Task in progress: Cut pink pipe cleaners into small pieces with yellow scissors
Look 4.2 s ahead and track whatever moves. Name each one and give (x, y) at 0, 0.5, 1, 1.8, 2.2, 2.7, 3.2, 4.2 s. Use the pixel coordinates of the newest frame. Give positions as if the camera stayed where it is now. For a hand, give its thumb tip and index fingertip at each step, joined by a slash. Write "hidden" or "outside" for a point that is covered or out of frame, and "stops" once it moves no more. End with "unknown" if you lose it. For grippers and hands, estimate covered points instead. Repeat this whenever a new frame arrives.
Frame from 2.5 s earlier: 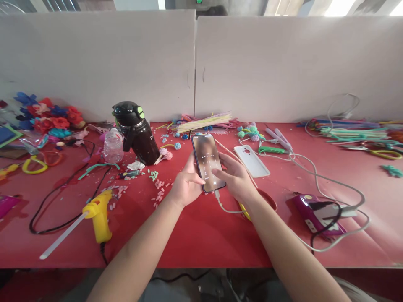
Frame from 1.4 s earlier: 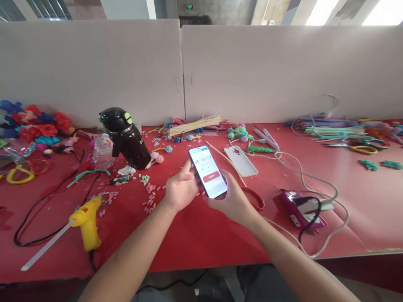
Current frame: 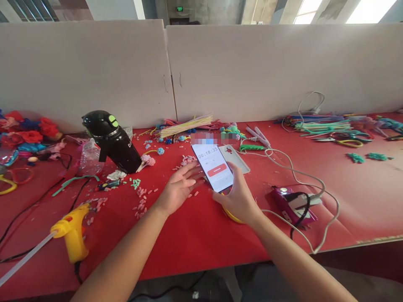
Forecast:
smartphone: (212, 165) (223, 162) (231, 159) stops
yellow and red handled scissors: (230, 214) (230, 214) (230, 214) (230, 214) (225, 196) (219, 176) (216, 175) (206, 179)
left hand: (195, 178)/(199, 162) (182, 170)/(187, 157) (181, 169)/(182, 159) (187, 194)/(189, 191) (198, 197)/(199, 200) (179, 177)/(183, 176) (180, 171)/(181, 171) (184, 171)/(182, 172)

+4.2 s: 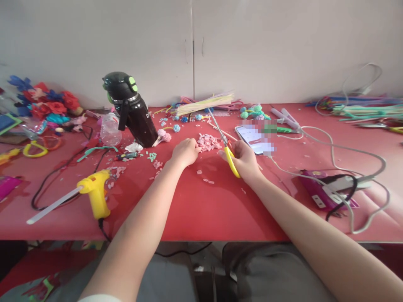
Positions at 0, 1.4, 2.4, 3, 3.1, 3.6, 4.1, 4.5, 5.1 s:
yellow and red handled scissors: (227, 148) (232, 147) (232, 154) (225, 161) stops
short pink pipe cleaner: (198, 148) (209, 149) (194, 134) (193, 139) stops
left hand: (198, 148)/(196, 150) (206, 151)/(207, 156) (193, 132)/(191, 142) (189, 138)/(189, 144) stops
right hand: (215, 152)/(234, 152) (213, 157)/(229, 152) (218, 156)/(238, 159) (216, 165)/(235, 164) (216, 166)/(236, 164) (216, 165)/(237, 164) (216, 164)/(237, 165) stops

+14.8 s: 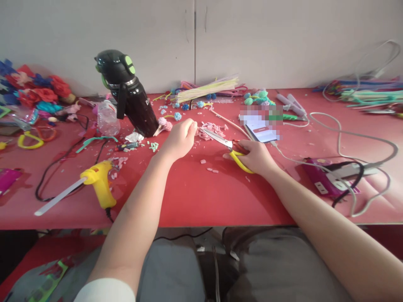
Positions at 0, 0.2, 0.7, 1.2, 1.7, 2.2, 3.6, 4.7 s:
left hand: (195, 122)/(190, 134) (195, 122)/(190, 134) (195, 122)/(190, 134) (195, 123)/(191, 134) (195, 124)/(192, 134) (194, 124)/(192, 134) (194, 127)/(193, 134) (207, 155)/(208, 159)

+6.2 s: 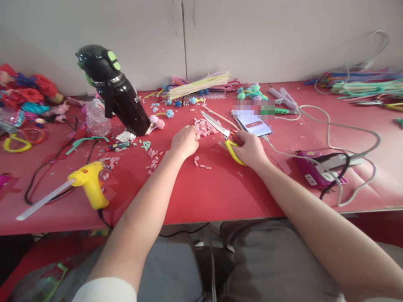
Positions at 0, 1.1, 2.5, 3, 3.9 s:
short pink pipe cleaner: (198, 137) (209, 138) (202, 132) (190, 126) (192, 127)
left hand: (192, 140)/(196, 139) (207, 138)/(207, 137) (198, 133)/(199, 136) (187, 126)/(188, 130) (187, 127)/(189, 131)
right hand: (219, 142)/(239, 144) (211, 149)/(226, 145) (216, 144)/(240, 145) (214, 152)/(239, 151) (213, 150)/(241, 148)

